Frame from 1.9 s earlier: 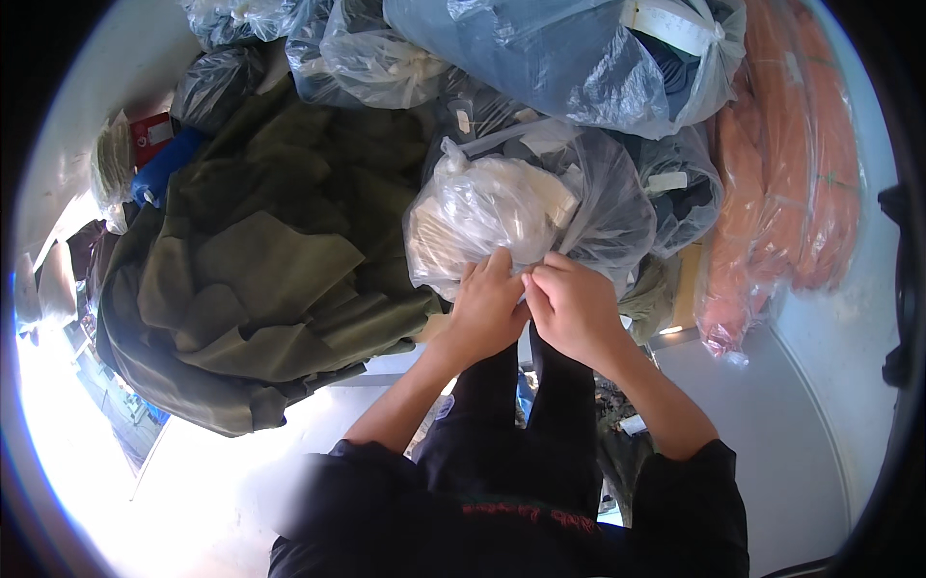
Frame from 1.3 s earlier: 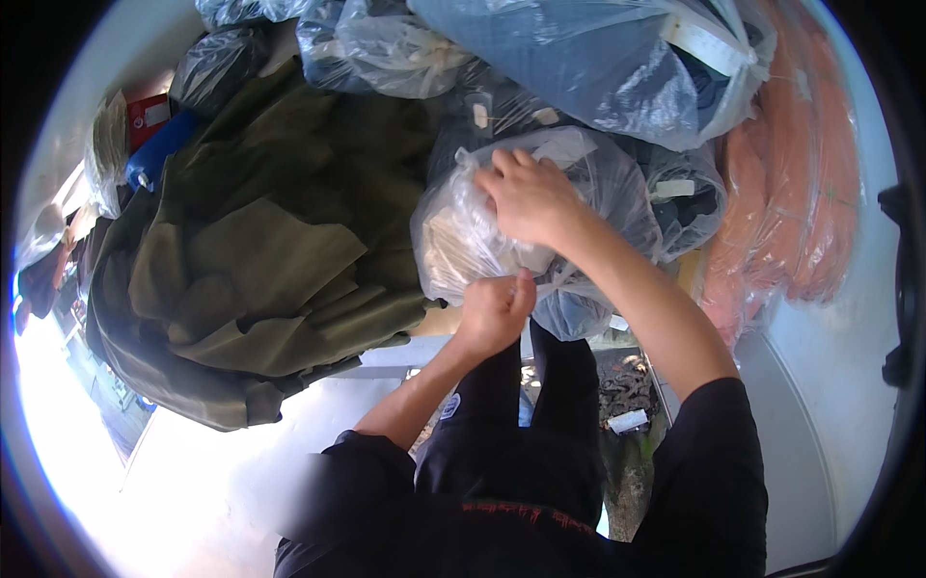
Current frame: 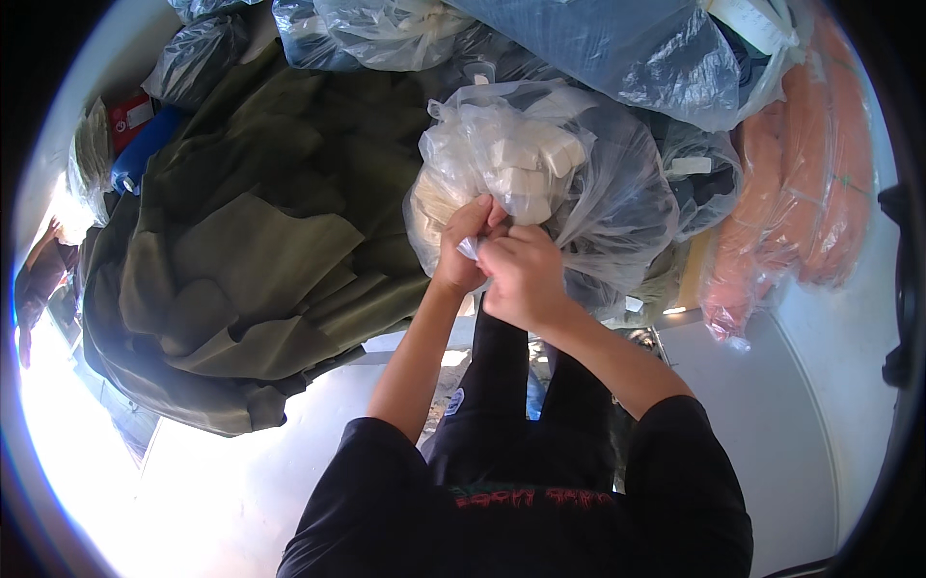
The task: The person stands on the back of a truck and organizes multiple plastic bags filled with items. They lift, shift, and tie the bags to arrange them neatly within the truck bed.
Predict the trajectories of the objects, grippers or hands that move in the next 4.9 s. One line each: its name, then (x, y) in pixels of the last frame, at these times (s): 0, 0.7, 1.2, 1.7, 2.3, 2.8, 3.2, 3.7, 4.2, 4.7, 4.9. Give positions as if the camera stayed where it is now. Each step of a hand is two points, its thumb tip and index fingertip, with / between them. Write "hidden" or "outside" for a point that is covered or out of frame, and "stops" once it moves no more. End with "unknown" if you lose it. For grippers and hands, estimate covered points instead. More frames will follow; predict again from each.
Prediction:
clear plastic bag of white and dark items: (540, 185) (563, 195) (571, 196) (564, 192) (569, 196) (571, 196) (592, 201) (576, 190) stops
left hand: (475, 194)/(489, 220) (570, 280)/(570, 263) (497, 259)/(520, 234) (516, 243)/(506, 249) (526, 243)/(533, 232) (523, 229)/(535, 241) (513, 295)/(533, 297) (492, 270)/(512, 266) (550, 262)/(557, 269) (530, 264)/(556, 238) (537, 248)/(552, 235)
right hand: (506, 263)/(503, 264) (531, 274)/(534, 251) (533, 260)/(525, 261) (535, 261)/(537, 260) (537, 257)/(539, 255) (540, 277)/(544, 279) (553, 295)/(555, 305) (553, 263)/(566, 271) (559, 264)/(556, 252) (559, 261)/(555, 253) (572, 263)/(561, 259)

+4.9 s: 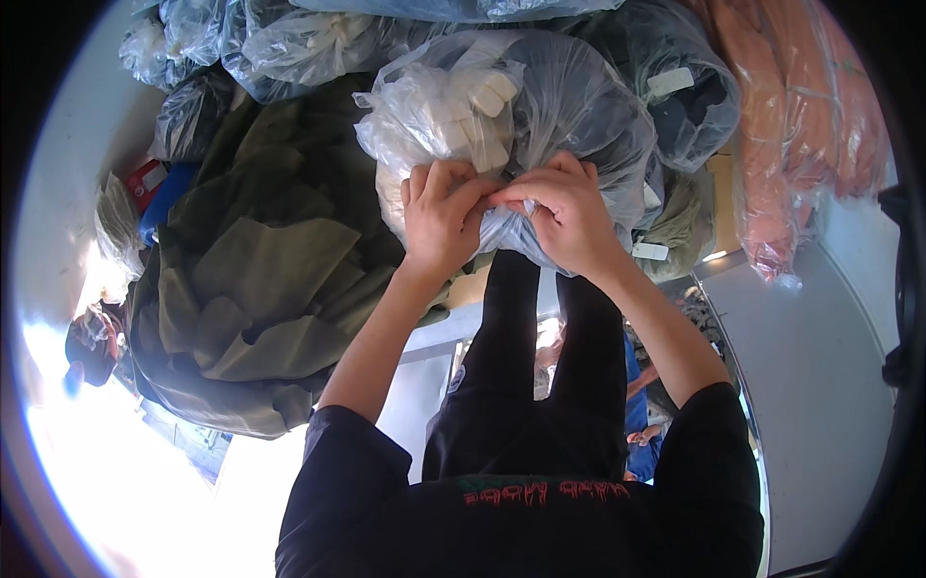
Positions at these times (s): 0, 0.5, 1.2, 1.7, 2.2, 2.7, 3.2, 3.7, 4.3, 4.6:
clear plastic bag of white and dark items: (506, 136) (510, 130) (507, 133) (516, 135) (523, 144) (533, 186) (621, 164) (714, 167) (683, 126) (662, 101)
left hand: (487, 199)/(495, 181) (490, 195)/(488, 185) (493, 194)/(490, 180) (490, 181)/(479, 184) (337, 161)/(333, 147) (392, 190)/(410, 181) (476, 96)/(469, 102) (795, 44)/(762, 34) (540, 137)/(548, 149) (497, 31)/(477, 53)
right hand: (523, 204)/(505, 203) (506, 201)/(510, 192) (511, 202)/(516, 193) (520, 228)/(524, 227) (461, 213)/(484, 175) (513, 284)/(529, 290) (638, 260)/(645, 296) (740, 159)/(736, 242) (741, 95)/(738, 146) (725, 41)/(722, 74)

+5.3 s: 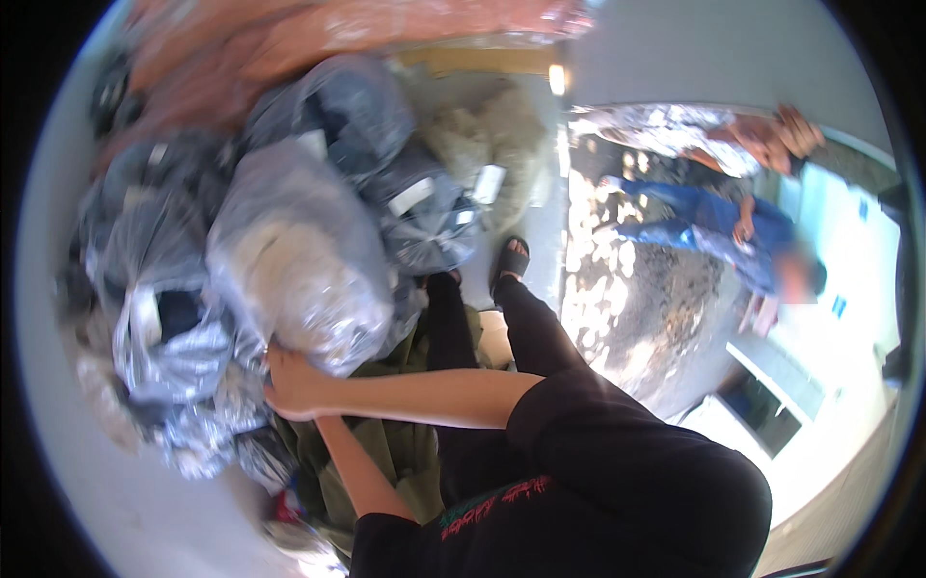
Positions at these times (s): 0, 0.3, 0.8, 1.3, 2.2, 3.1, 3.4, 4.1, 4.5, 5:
clear plastic bag of white and dark items: (299, 257) (281, 266) stops
left hand: (275, 369)/(260, 362) (291, 366)/(271, 363) (576, 374)/(573, 369) (574, 336)/(562, 335) (618, 363)/(629, 326) (633, 308)/(655, 293) (635, 300)/(656, 285) (637, 290)/(658, 277) (637, 256)/(635, 259) (604, 314)/(601, 314)
right hand: (263, 381)/(268, 353) (510, 314)/(503, 309) (616, 365)/(616, 361) (605, 410)/(602, 410) (596, 452)/(608, 449) (572, 482)/(588, 476) (576, 479)/(589, 475) (581, 457)/(590, 456) (607, 461)/(601, 458) (611, 467)/(603, 471)

